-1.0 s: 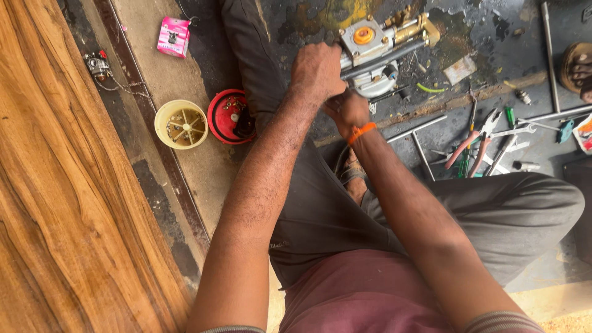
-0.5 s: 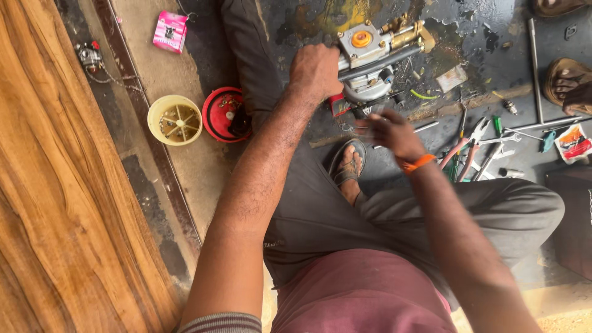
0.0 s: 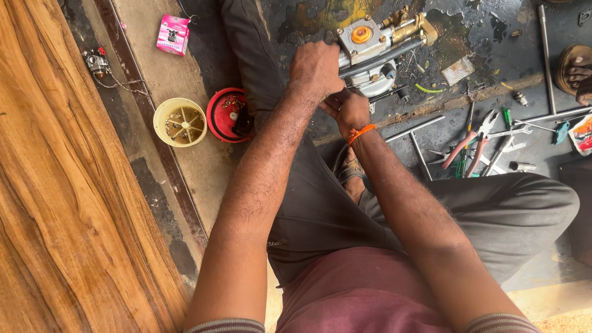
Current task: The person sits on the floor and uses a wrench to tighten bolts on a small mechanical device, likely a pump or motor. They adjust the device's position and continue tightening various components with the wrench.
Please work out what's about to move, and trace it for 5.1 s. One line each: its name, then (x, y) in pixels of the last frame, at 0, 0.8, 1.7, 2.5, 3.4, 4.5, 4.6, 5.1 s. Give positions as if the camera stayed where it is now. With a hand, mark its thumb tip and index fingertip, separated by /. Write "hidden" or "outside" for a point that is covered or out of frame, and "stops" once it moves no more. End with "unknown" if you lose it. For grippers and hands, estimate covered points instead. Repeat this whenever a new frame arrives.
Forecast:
metal pump assembly with orange cap and brass fittings: (371, 54) (370, 53) (366, 55) (362, 54) (361, 48) (289, 112) (289, 111) (297, 108)
small steel wrench: hidden hidden (333, 107) hidden hidden (396, 167) stops
left hand: (334, 84)/(326, 61) (337, 85)/(326, 64) (332, 86)/(323, 66) (331, 80)/(322, 63) (332, 80)/(324, 54) (288, 145)/(275, 132) (289, 147)/(274, 134) (294, 147)/(271, 127)
right hand: (341, 92)/(333, 87) (351, 83)/(339, 76) (351, 92)/(341, 94) (421, 104)/(417, 108) (353, 85)/(370, 81) (307, 137)/(315, 126) stops

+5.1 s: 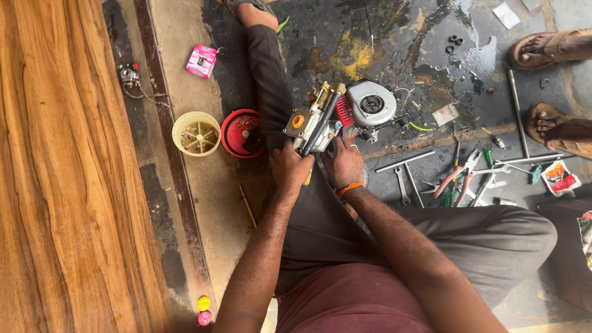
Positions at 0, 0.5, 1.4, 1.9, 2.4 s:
left hand: (309, 158)/(290, 138) (308, 157)/(293, 146) stops
right hand: (323, 153)/(333, 144) (325, 149)/(331, 140) (328, 146)/(335, 140) (327, 146)/(334, 143) (333, 146)/(337, 137)

